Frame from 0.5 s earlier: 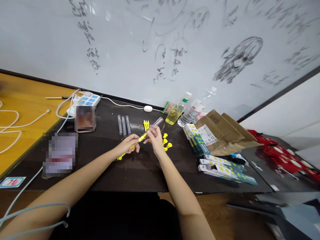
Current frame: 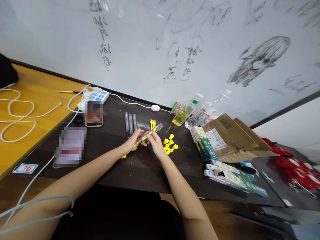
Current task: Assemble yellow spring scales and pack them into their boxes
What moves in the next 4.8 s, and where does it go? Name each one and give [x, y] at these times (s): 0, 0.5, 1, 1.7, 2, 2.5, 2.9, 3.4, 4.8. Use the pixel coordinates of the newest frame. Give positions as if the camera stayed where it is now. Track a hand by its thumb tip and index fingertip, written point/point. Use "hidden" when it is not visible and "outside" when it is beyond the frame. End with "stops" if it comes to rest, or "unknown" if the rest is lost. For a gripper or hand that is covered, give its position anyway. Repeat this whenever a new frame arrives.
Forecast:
yellow spring scale rod with hook: [139, 142] [141, 142] [161, 131] [160, 132] [160, 131] [159, 131] [157, 132] [151, 135] [131, 149]
clear plastic tube: [154, 131] [153, 133] [177, 126] [167, 130] [164, 128] [162, 130] [159, 130] [148, 137] [131, 149]
left hand: [141, 129]/[145, 132] [137, 125]/[143, 132] [144, 135]/[145, 143] [144, 135]/[148, 131] [149, 140]/[151, 134] [148, 146]/[146, 139] [148, 147]/[146, 138] [147, 137]/[144, 137] [146, 138]/[145, 143]
right hand: [147, 135]/[144, 135] [136, 146]/[140, 140] [158, 129]/[163, 128] [161, 128]/[157, 131] [157, 130]/[154, 133] [154, 133]/[151, 136] [152, 133]/[150, 137] [145, 136]/[145, 140] [148, 133]/[149, 138]

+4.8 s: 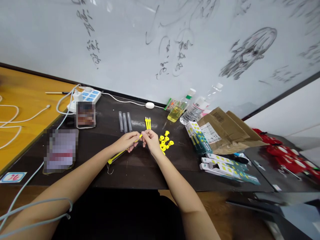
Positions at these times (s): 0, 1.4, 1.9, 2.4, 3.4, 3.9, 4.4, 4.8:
clear plastic tube: [125, 149] [122, 149] hidden hidden hidden [117, 154] hidden hidden
right hand: [143, 132]/[144, 136] [161, 140]/[161, 141] [149, 134]/[152, 141] [145, 137]/[148, 144] [145, 136]/[145, 137] [144, 137]/[144, 137] [144, 136]/[145, 138] [165, 127]/[163, 129]

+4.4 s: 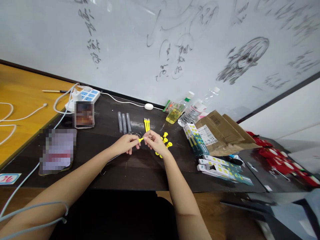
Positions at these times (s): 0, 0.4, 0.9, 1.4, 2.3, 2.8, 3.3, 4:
yellow plastic end cap: hidden [160, 139] [161, 139] [148, 137] [146, 138] [146, 138] [146, 138] [142, 138]
right hand: [144, 138]/[145, 139] [164, 128]/[162, 130] [160, 140]/[158, 138] [150, 137]/[149, 134] [148, 137]/[147, 135] [148, 137]/[147, 135] [147, 139]/[147, 136] [143, 141]/[144, 137]

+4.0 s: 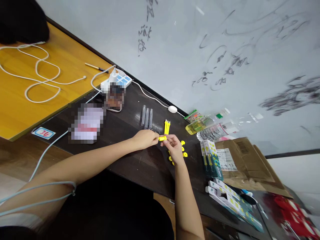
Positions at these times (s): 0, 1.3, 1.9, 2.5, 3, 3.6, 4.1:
yellow spring scale rod with hook: [143, 143] [141, 146] [138, 146] [138, 150] [149, 143] [174, 135] [174, 135]
clear plastic tube: hidden [141, 145] [141, 145] [142, 147] [154, 141] [178, 135] [178, 135]
yellow plastic end cap: [163, 138] [160, 138] [156, 138] [156, 135] [167, 134] [193, 134] [193, 135]
left hand: [158, 139]/[156, 141] [160, 135]/[159, 143] [160, 130]/[161, 137] [160, 127]/[156, 127] [161, 131]/[160, 127] [162, 137]/[156, 142] [161, 137]/[157, 138]
right hand: [164, 141]/[165, 137] [162, 140]/[161, 136] [160, 139]/[159, 136] [154, 137]/[156, 135] [168, 135]/[169, 134] [194, 135]/[195, 136] [195, 135]/[196, 137]

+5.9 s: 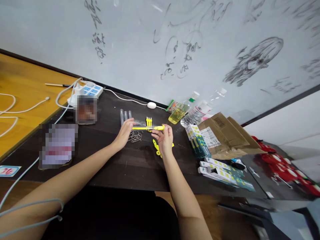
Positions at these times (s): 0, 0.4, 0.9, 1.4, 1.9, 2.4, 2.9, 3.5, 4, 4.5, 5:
left hand: [132, 125]/[136, 126] [137, 127]/[134, 129] [137, 127]/[133, 129] [137, 130]/[134, 128] [139, 132]/[137, 128] [139, 132]/[136, 128] [139, 132]/[136, 128] [137, 127]/[134, 129] [137, 127]/[131, 131] stops
right hand: [167, 126]/[164, 127] [170, 127]/[166, 126] [171, 127]/[167, 125] [169, 126]/[166, 125] [167, 127]/[165, 126] [167, 128]/[166, 126] [165, 128]/[164, 126] [164, 128]/[164, 127] [163, 129]/[162, 127] [165, 128]/[163, 125] [179, 126]/[171, 123]

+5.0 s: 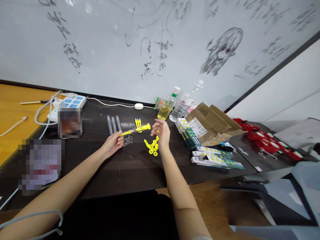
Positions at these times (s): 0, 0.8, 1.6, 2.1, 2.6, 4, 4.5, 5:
yellow plastic end cap: [147, 127] [146, 125] [148, 129] [149, 131] [147, 132] [147, 135] [146, 134] [148, 131]
small yellow plastic nut: hidden [154, 143] [151, 129] [151, 130] [150, 131] [150, 135] [149, 133] [151, 130]
right hand: [163, 123]/[157, 122] [153, 142]/[152, 143] [150, 130]/[151, 128] [150, 132]/[151, 131] [150, 129]/[155, 132] [151, 129]/[153, 137] [148, 130]/[151, 137] [152, 129]/[152, 133]

